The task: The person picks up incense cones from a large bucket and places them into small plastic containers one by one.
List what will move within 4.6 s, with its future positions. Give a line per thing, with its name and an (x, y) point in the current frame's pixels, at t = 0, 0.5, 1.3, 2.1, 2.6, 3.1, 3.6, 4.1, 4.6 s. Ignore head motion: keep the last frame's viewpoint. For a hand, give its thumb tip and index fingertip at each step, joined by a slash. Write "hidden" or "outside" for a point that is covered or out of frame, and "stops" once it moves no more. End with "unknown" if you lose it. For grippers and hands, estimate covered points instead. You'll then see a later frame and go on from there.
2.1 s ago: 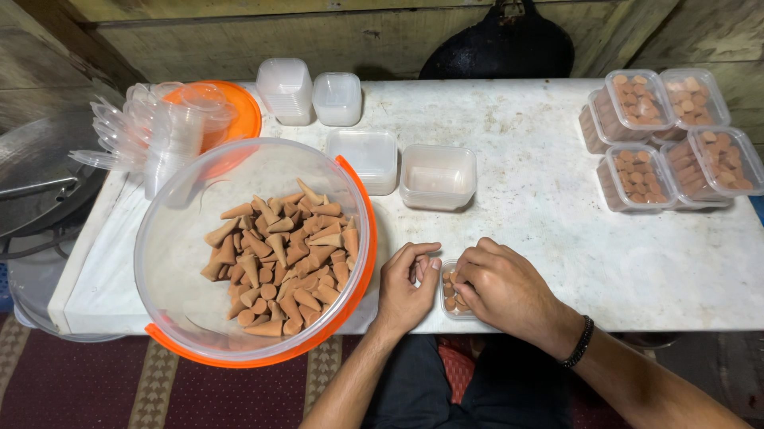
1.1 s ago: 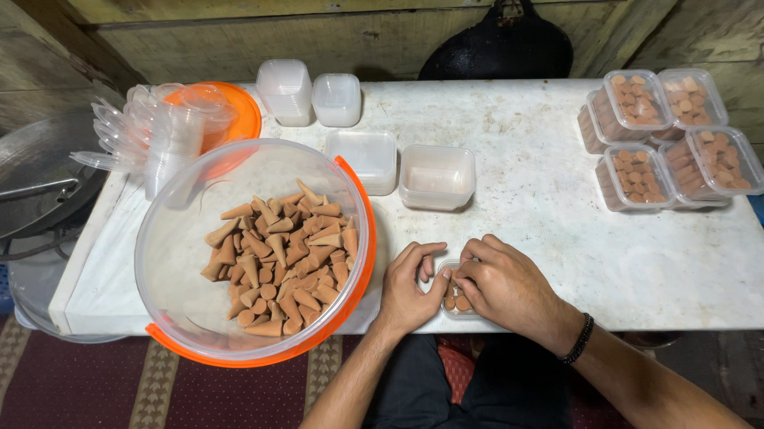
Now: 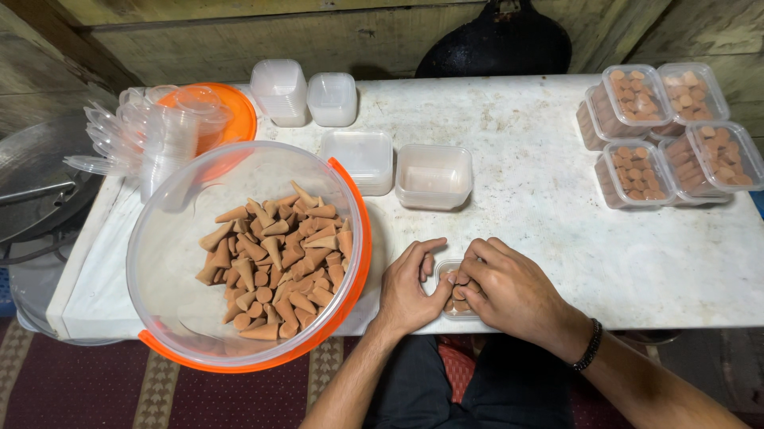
left hand: (451, 277)/(446, 241) (446, 274)/(444, 242) (448, 275)/(445, 241) (443, 273)/(438, 245) (349, 402)/(350, 354) (199, 253)/(205, 224) (204, 248)/(211, 230) (191, 246)/(207, 226) (189, 244)/(205, 223)
right hand: (468, 293)/(472, 290) (476, 286)/(481, 283) (467, 296)/(471, 289) (473, 287)/(475, 280) (355, 250)/(353, 249) (244, 191)/(235, 187) (286, 222)/(286, 226) (324, 242)/(275, 235) (318, 238)/(304, 235)

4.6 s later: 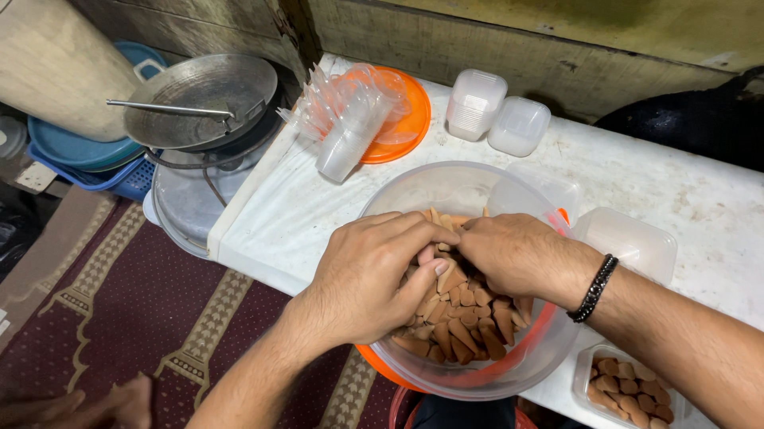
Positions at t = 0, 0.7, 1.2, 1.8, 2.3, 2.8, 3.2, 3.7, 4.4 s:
brown incense cone: hidden (467, 272) (468, 263) (470, 263) (469, 265) (470, 258) (602, 260) (741, 393) (622, 399)
brown incense cone: hidden hidden hidden hidden hidden hidden hidden (634, 365) (601, 342)
left hand: (435, 257)/(452, 242) (429, 249)/(445, 231) (392, 254)/(403, 258) (402, 257)/(406, 263) (405, 264)/(414, 265) (407, 283)/(410, 266) (512, 318)/(502, 282) (635, 376)/(613, 362) (601, 349)/(585, 340)
right hand: (488, 270)/(469, 260) (474, 270)/(458, 275) (478, 276)/(474, 265) (480, 276)/(478, 267) (479, 277)/(477, 268) (480, 274)/(470, 257) (615, 278)/(594, 246) (761, 412)/(742, 385) (609, 412)/(619, 406)

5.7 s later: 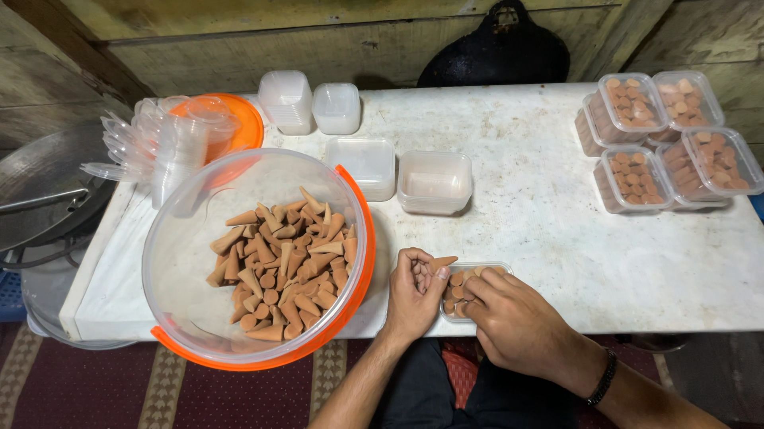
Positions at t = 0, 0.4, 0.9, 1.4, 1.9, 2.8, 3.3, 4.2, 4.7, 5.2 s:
brown incense cone: (442, 262) (442, 262) (440, 267) (456, 290) (458, 289) hidden hidden hidden hidden hidden
left hand: (445, 269)/(433, 267) (446, 269)/(432, 266) (446, 272)/(431, 268) (461, 295)/(455, 280) (457, 296)/(425, 242) (461, 323)/(425, 245) (464, 325)/(429, 248) (464, 323)/(453, 296) stops
right hand: (478, 319)/(467, 312) (479, 322)/(471, 316) (491, 314)/(469, 303) (468, 299)/(452, 281) (460, 299)/(459, 296) (451, 299)/(451, 303) (452, 301)/(457, 307) (469, 299)/(465, 297) (459, 296)/(461, 290) (465, 296)/(463, 290)

